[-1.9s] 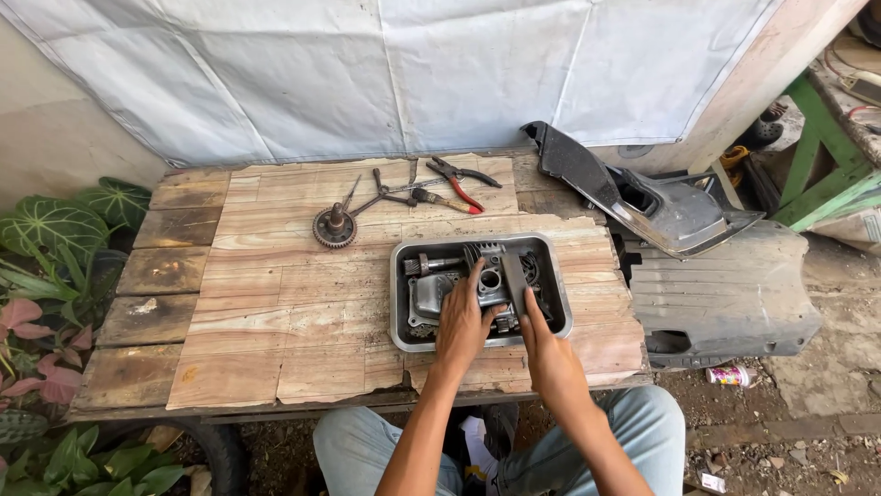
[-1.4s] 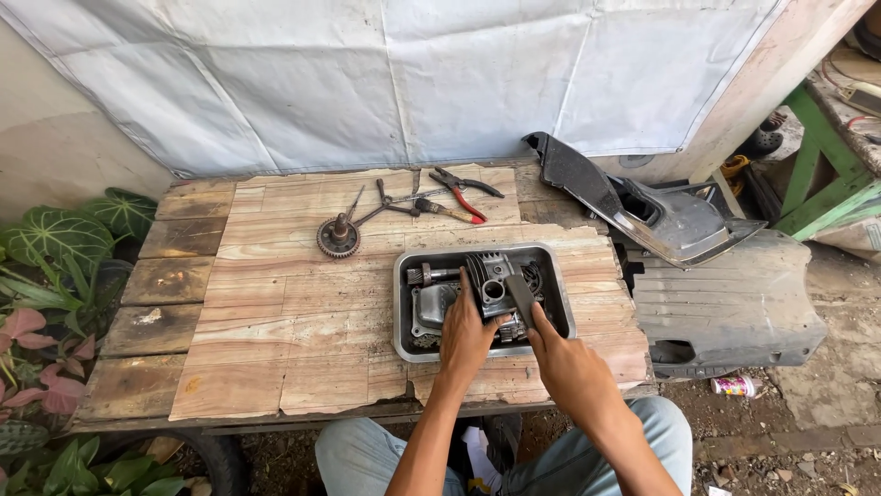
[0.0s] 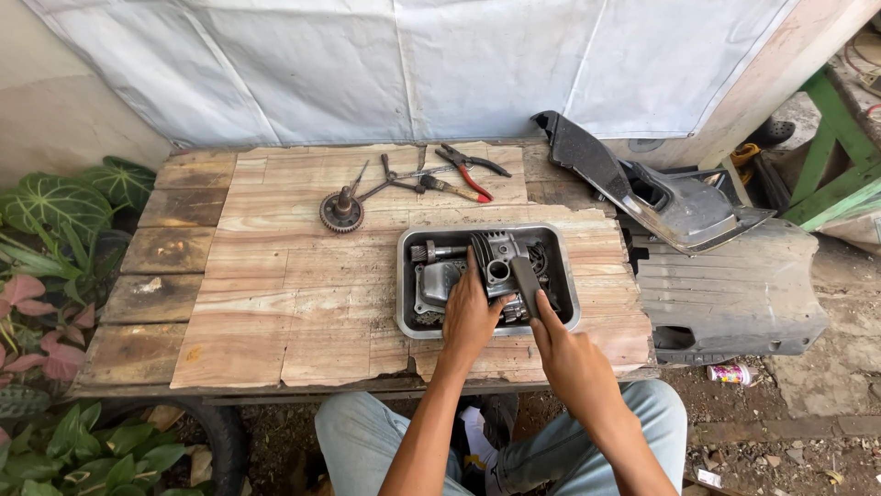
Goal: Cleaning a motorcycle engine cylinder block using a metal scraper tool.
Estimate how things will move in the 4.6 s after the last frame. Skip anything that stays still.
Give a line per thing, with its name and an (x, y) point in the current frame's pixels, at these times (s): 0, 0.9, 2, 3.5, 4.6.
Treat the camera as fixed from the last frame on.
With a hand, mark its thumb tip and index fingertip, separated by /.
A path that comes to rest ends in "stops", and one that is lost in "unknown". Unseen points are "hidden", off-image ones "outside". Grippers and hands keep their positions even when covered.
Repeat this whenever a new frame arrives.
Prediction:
flat metal scraper file: (527, 288) (497, 234) (512, 236) (531, 287) (561, 296)
right hand: (536, 327)/(543, 297) (503, 242)/(497, 232) (517, 255)/(512, 237) (532, 333)/(547, 297) (549, 337)/(584, 297)

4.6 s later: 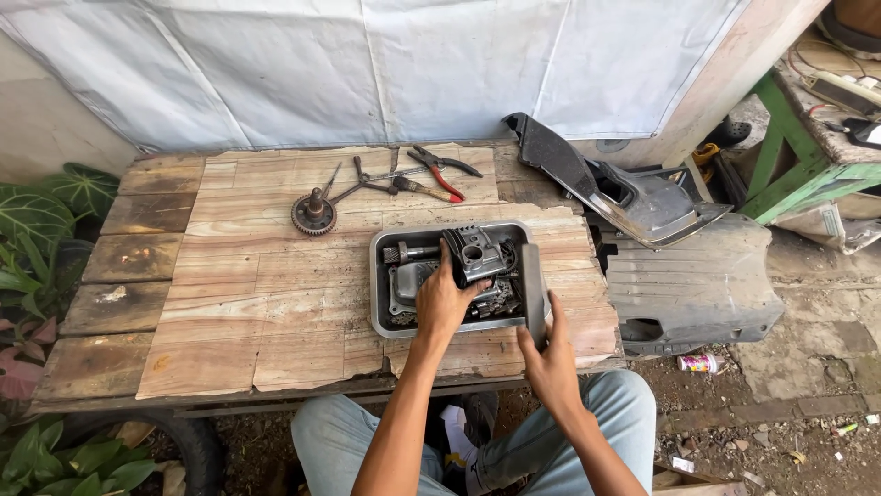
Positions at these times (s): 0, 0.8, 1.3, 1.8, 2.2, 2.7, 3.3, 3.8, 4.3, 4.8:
flat metal scraper file: (533, 291) (501, 267) (509, 288) (503, 304) (496, 245) (494, 248) (496, 246) (531, 302) (524, 308) (506, 275)
right hand: (522, 331)/(554, 290) (495, 301)/(507, 264) (507, 326)/(523, 289) (496, 341)/(512, 300) (491, 276)/(504, 244) (482, 277)/(495, 240) (492, 274)/(503, 244) (528, 339)/(546, 302) (523, 346)/(537, 308) (501, 312)/(514, 277)

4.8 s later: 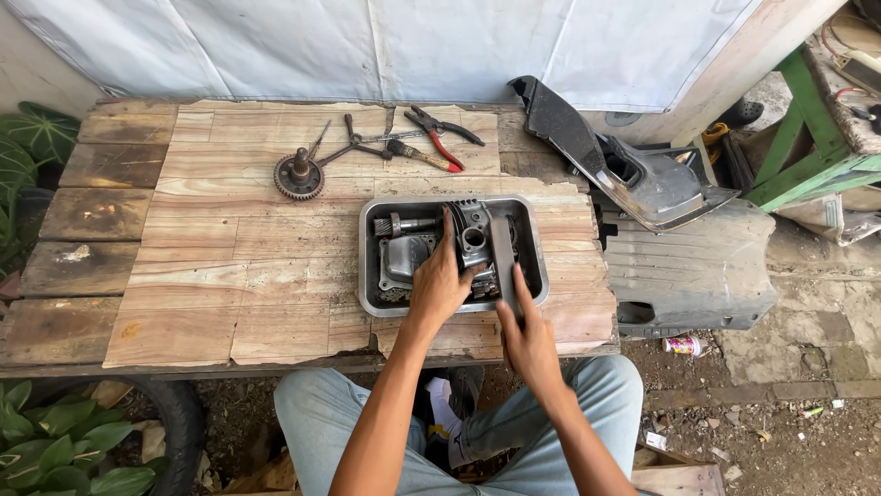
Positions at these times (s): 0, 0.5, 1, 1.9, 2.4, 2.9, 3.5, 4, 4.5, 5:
flat metal scraper file: (505, 263) (497, 239) (492, 224) (506, 272) (512, 285) (511, 282) (509, 284) (508, 280) (504, 258) (519, 213)
right hand: (497, 303)/(513, 266) (488, 275)/(502, 235) (486, 255)/(496, 225) (496, 306)/(510, 268) (506, 321)/(522, 281) (507, 322)/(525, 281) (498, 322)/(518, 281) (493, 317)/(514, 278) (488, 290)/(506, 253) (508, 246)/(521, 210)

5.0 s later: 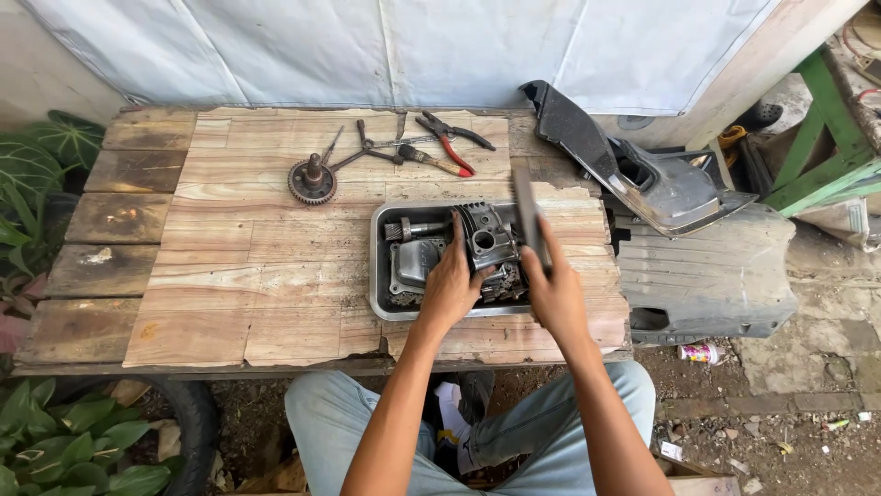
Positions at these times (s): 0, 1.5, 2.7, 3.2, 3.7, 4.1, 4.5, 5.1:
flat metal scraper file: (530, 216) (501, 256) (505, 266) (497, 261) (490, 258) (485, 225) (483, 261) (495, 244)
left hand: (493, 264)/(455, 211) (489, 275)/(466, 212) (506, 263)/(484, 217) (503, 265)/(486, 213) (498, 264)/(480, 219) stops
right hand: (518, 249)/(531, 213) (498, 298)/(511, 257) (496, 309)/(513, 269) (489, 299)/(508, 260) (481, 297)/(502, 259) (474, 264)/(496, 223) (473, 300)/(497, 261) (484, 281)/(507, 244)

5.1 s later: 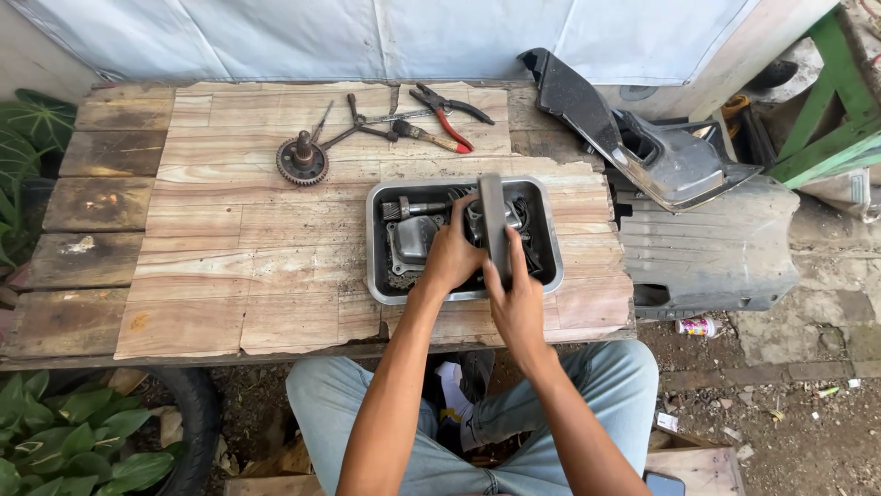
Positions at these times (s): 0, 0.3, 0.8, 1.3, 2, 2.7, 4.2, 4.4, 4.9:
flat metal scraper file: (496, 225) (502, 249) (499, 253) (497, 229) (506, 268) (492, 238) (505, 269) (498, 222) (500, 230)
left hand: (499, 248)/(480, 200) (507, 248)/(486, 200) (503, 247)/(485, 199) (503, 252)/(482, 204) (503, 256)/(476, 197) (501, 248)/(453, 179) (504, 258)/(449, 183) (498, 250)/(455, 181) (508, 252)/(456, 182)
right hand: (485, 263)/(508, 224) (495, 293)/(513, 251) (489, 297)/(506, 255) (489, 274)/(509, 232) (496, 315)/(520, 272) (486, 286)/(507, 242) (496, 318)/(519, 275) (487, 263)/(506, 222) (492, 275)/(508, 231)

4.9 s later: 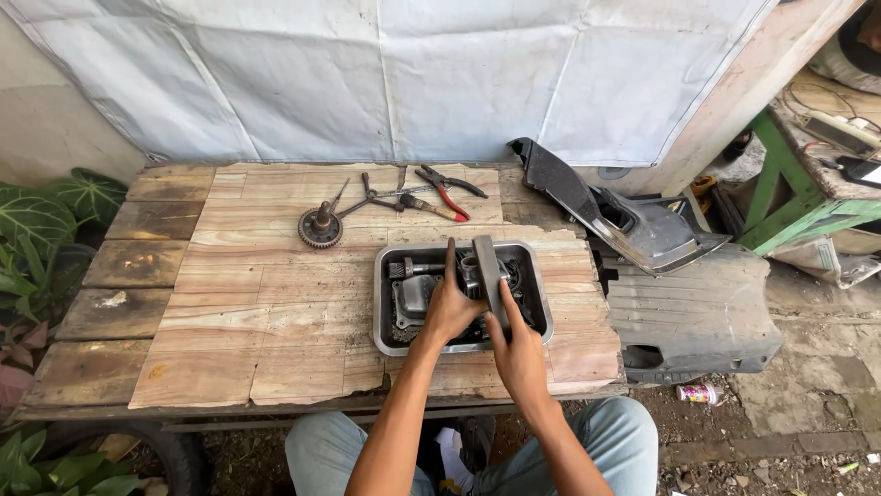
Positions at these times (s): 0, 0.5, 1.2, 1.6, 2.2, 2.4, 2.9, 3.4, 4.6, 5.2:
finned metal engine cylinder block: (472, 274) (469, 275) (468, 271) (473, 272) (471, 269) (473, 269) (476, 272) (473, 269) (485, 270) (490, 269)
flat metal scraper file: (491, 278) (488, 293) (482, 259) (492, 298) (489, 284) (488, 263) (495, 260) (494, 259) (475, 275) (483, 288)
left hand: (500, 300)/(453, 239) (490, 298)/(455, 238) (481, 292)/(468, 248) (488, 292)/(475, 249) (494, 285)/(475, 247) (487, 287)/(473, 244) (494, 290)/(475, 249) (490, 291)/(474, 247) (485, 282)/(469, 254) (492, 286)/(472, 249)
right hand: (486, 319)/(499, 280) (487, 338)/(502, 299) (474, 294)/(489, 257) (481, 331)/(502, 293) (479, 318)/(495, 280) (480, 294)/(495, 257) (486, 292)/(501, 257) (482, 290)/(500, 255) (474, 313)/(491, 273) (475, 325)/(492, 286)

